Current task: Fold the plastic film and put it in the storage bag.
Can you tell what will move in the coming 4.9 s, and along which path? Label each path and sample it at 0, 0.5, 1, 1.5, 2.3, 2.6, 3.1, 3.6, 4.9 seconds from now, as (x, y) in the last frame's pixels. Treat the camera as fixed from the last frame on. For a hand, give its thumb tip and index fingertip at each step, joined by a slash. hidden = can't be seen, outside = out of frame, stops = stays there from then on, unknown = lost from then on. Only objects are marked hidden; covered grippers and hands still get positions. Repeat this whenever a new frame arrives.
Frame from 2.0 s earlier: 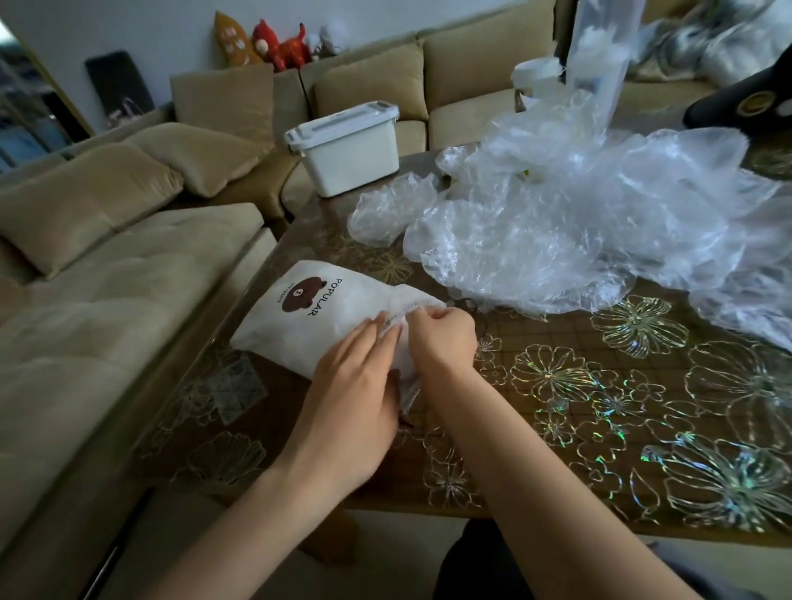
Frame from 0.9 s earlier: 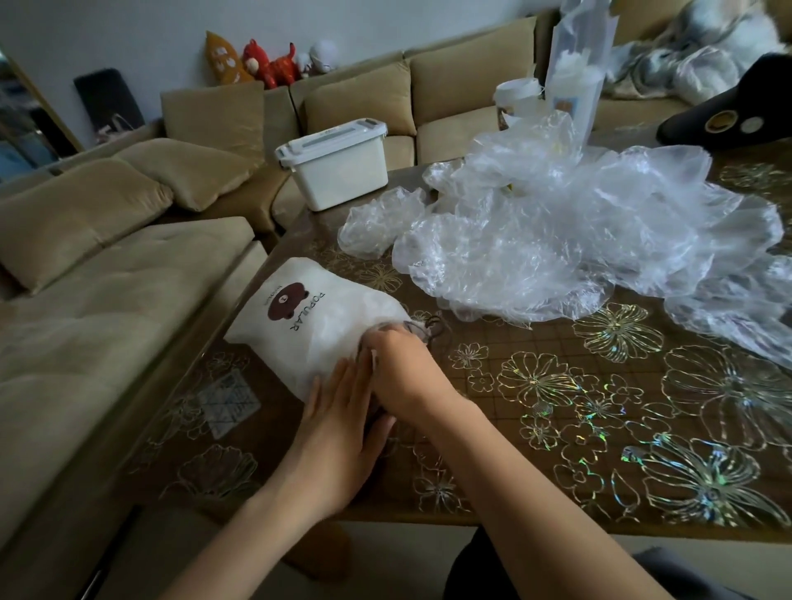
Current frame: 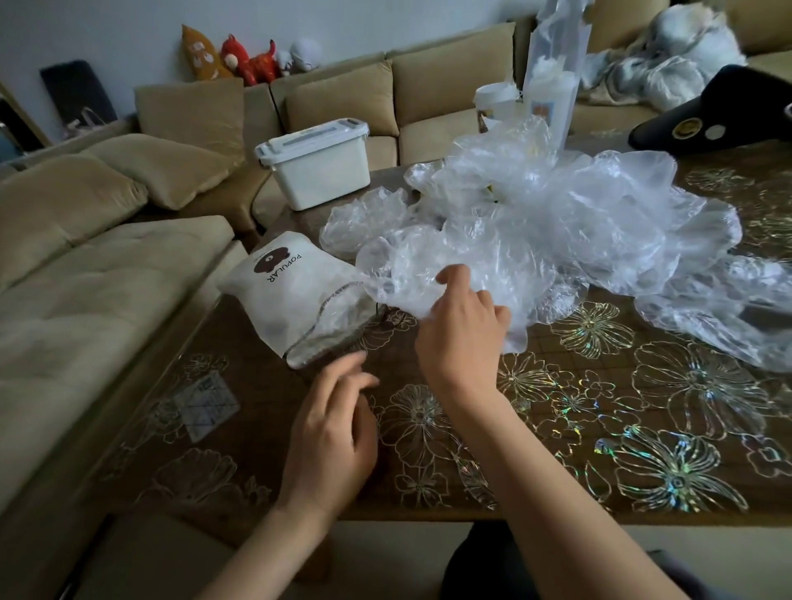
clear plastic film cover: (427, 266) (393, 340) (338, 374) (347, 369) (365, 392) (361, 378) (428, 403) (429, 405) (441, 415)
left hand: (360, 396)/(376, 382) (344, 354)/(367, 364) (309, 375)/(324, 368) (301, 379)/(323, 367) (323, 352)/(368, 359) (290, 349)/(326, 343) (458, 488)/(438, 366) (436, 398)/(402, 348) (424, 404)/(393, 350)
right hand: (451, 313)/(442, 273) (353, 379)/(356, 392) (433, 314)/(491, 274) (447, 303)/(443, 296) (381, 328)/(398, 366) (448, 314)/(440, 350) (528, 319)/(515, 337) (442, 370)/(470, 385) (476, 336)/(504, 344)

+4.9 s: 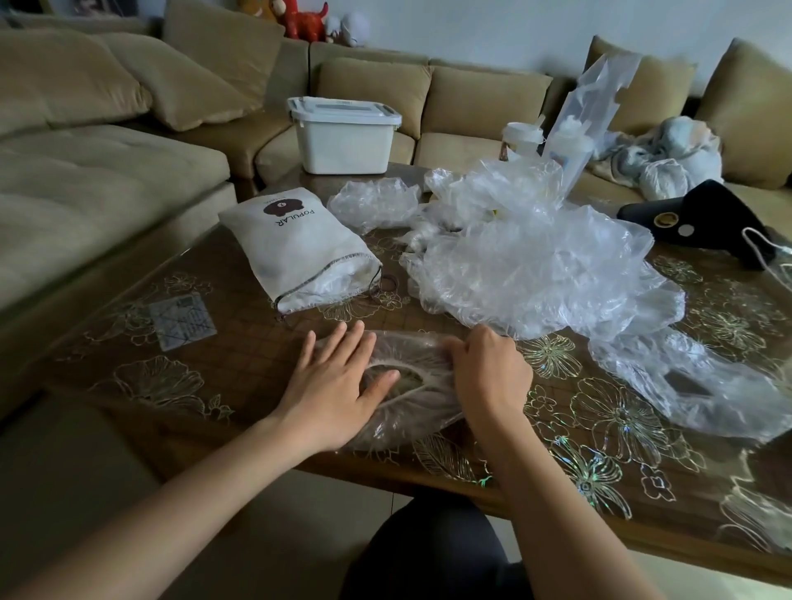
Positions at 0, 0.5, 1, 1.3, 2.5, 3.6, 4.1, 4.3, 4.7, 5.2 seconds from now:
clear plastic film cover: (402, 386) (383, 382) (380, 358) (385, 356) (372, 360) (379, 390) (374, 393) (377, 384) (400, 384) (377, 371)
left hand: (398, 366)/(376, 318) (350, 445)/(362, 388) (328, 334)/(324, 355) (336, 319)/(323, 341) (376, 262)/(362, 242) (380, 322)/(386, 321) (385, 359)/(383, 333) (391, 349)/(385, 321) (378, 337)/(396, 341) (376, 339)/(389, 330)
right hand: (452, 328)/(473, 342) (384, 447)/(389, 400) (435, 354)/(437, 372) (436, 337)/(450, 362) (477, 313)/(476, 314) (421, 338)/(403, 333) (426, 337)/(408, 303) (386, 339)/(377, 326) (405, 343)/(414, 343) (419, 369)/(398, 347)

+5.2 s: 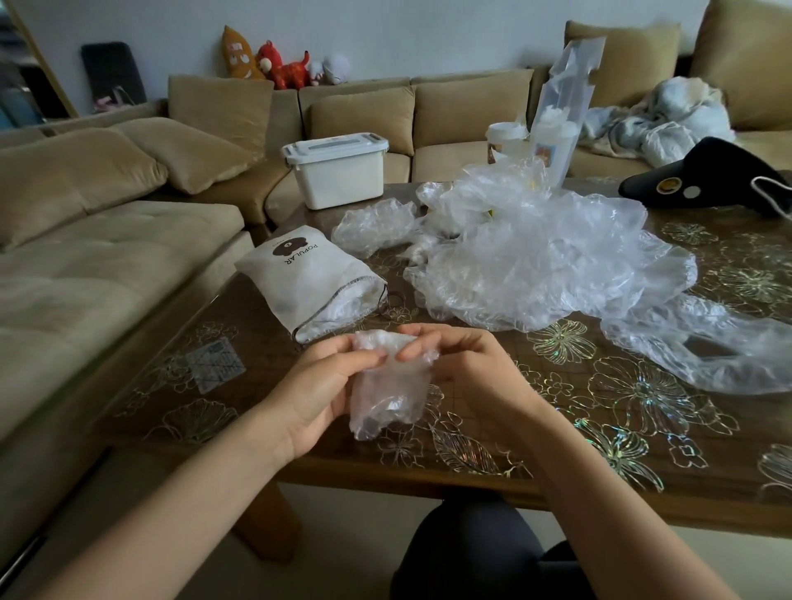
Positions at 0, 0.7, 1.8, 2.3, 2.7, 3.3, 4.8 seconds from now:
white drawstring bag with bear print: (311, 283) (311, 283) (311, 283) (311, 283) (321, 285) (328, 309) (297, 281)
clear plastic film cover: (390, 384) (400, 376) (359, 376) (365, 333) (351, 327) (346, 370) hidden
left hand: (385, 354)/(396, 344) (392, 378)/(398, 363) (348, 359)/(353, 341) (315, 332)/(317, 313) (315, 327)/(316, 291) (334, 378)/(334, 332) (353, 334)/(350, 322)
right hand: (429, 376)/(402, 358) (401, 369)/(406, 353) (345, 352)/(358, 339) (370, 334)/(379, 332) (359, 332)/(363, 328) (341, 359)/(339, 359) (438, 330)/(442, 301)

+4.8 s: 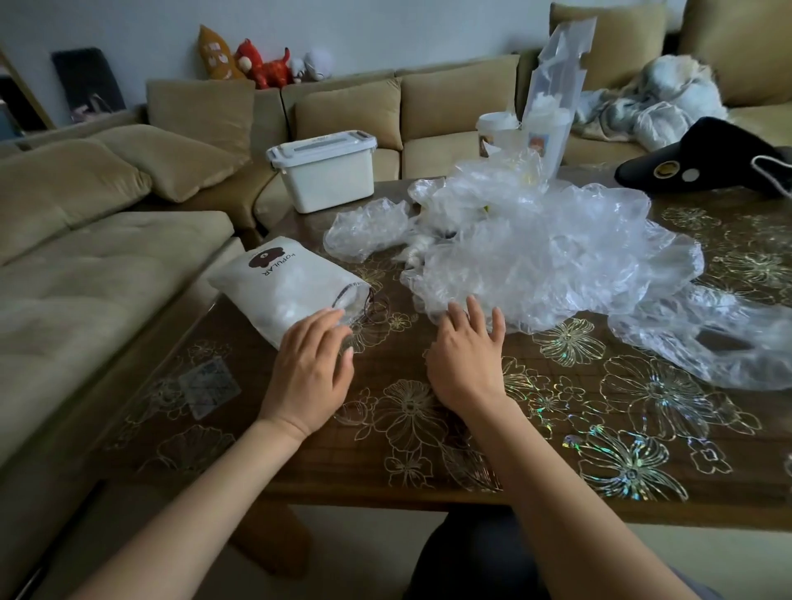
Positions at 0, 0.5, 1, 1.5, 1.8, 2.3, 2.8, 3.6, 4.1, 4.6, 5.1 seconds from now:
clear plastic film cover: (464, 282) (464, 282) (464, 282) (478, 287) (420, 352) (385, 397) (408, 415) (408, 405) (413, 409) (407, 426) (406, 430)
left hand: (349, 345)/(345, 332) (371, 352)/(376, 337) (368, 351)/(374, 339) (361, 352)/(367, 338) (333, 347)/(342, 323) (349, 374)/(317, 345) (366, 396)/(337, 407) (424, 430)/(419, 409) (409, 417)/(384, 350) (389, 378)/(380, 341) (385, 425)/(373, 357)
right hand: (437, 336)/(440, 304) (463, 314)/(481, 293) (467, 316)/(481, 304) (494, 305)/(486, 285) (389, 394)/(355, 388) (425, 361)/(443, 348) (456, 342)/(451, 348) (488, 329)/(487, 361) (464, 345)/(478, 344) (446, 346)/(420, 322) (412, 397)/(414, 349)

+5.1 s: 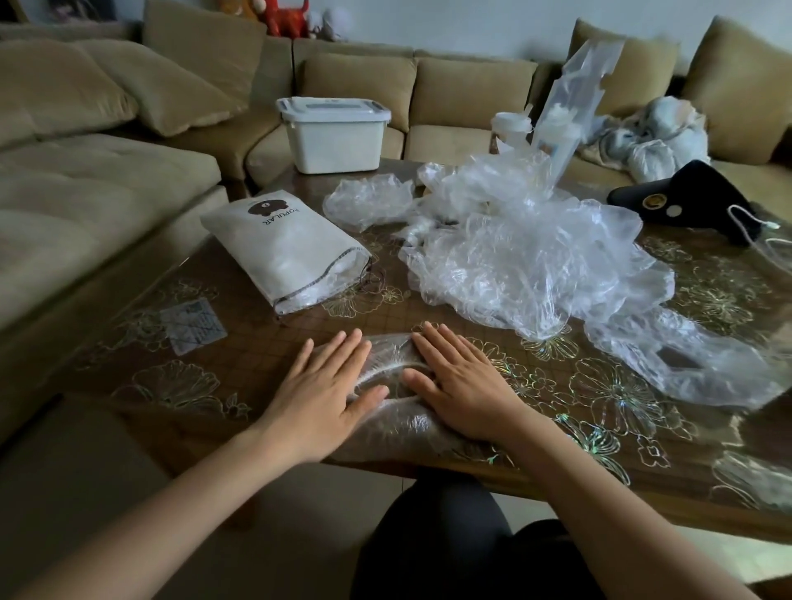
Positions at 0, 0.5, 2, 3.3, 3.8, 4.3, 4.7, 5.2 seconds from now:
clear plastic film cover: (394, 398) (393, 385) (386, 367) (394, 369) (386, 376) (399, 327) (421, 312) (445, 311)
left hand: (381, 388)/(372, 325) (359, 436)/(368, 416) (336, 339)/(312, 359) (388, 379)/(368, 329) (409, 365)/(407, 346) (410, 304)/(400, 292) (425, 254)/(427, 262) (433, 253)/(430, 252)
right hand: (404, 368)/(410, 325) (412, 454)/(412, 378) (448, 338)/(457, 342) (407, 374)/(429, 332) (526, 352)/(505, 340) (533, 269)/(492, 277) (418, 269)/(413, 273) (441, 274)/(429, 272)

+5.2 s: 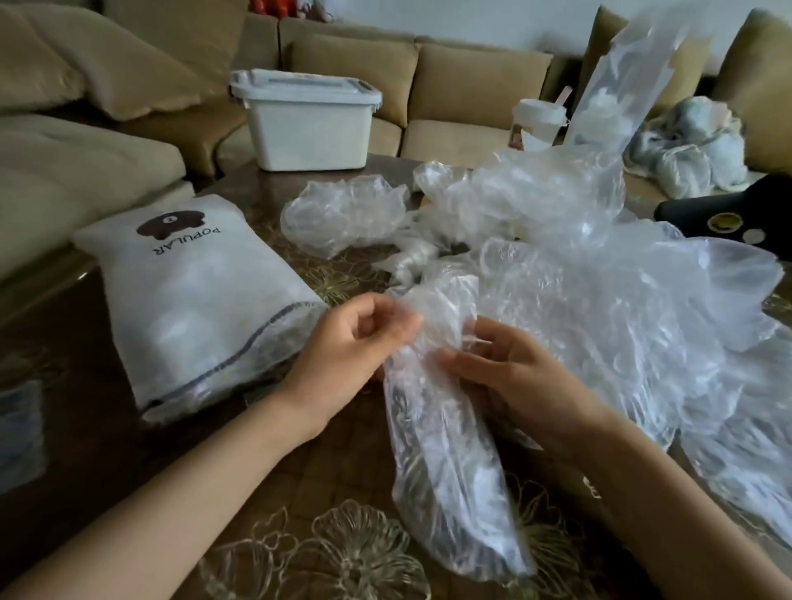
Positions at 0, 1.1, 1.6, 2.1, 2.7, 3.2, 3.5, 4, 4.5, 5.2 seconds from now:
white drawstring bag with bear print: (198, 303) (198, 303) (198, 303) (198, 303) (198, 303) (198, 303) (198, 303) (198, 303) (198, 277) (164, 303)
clear plastic film cover: (445, 421) (415, 384) (430, 363) (433, 377) (430, 352) (418, 347) (414, 352) (371, 326) (275, 419) (248, 389)
left hand: (427, 320)/(423, 312) (419, 350)/(406, 294) (402, 344)/(423, 333) (437, 370)/(434, 338) (435, 364)/(431, 342) (384, 319)/(419, 336) (411, 359)/(408, 330) (245, 384)/(231, 326) (193, 331)/(177, 261) (177, 337)/(177, 273)
right hand: (440, 354)/(421, 341) (420, 343)/(417, 342) (440, 355)/(432, 333) (452, 342)/(435, 336) (429, 349)/(431, 333) (446, 368)/(451, 368) (447, 363)/(432, 365) (397, 342)/(398, 329) (294, 406)/(302, 377) (288, 380)/(290, 364)

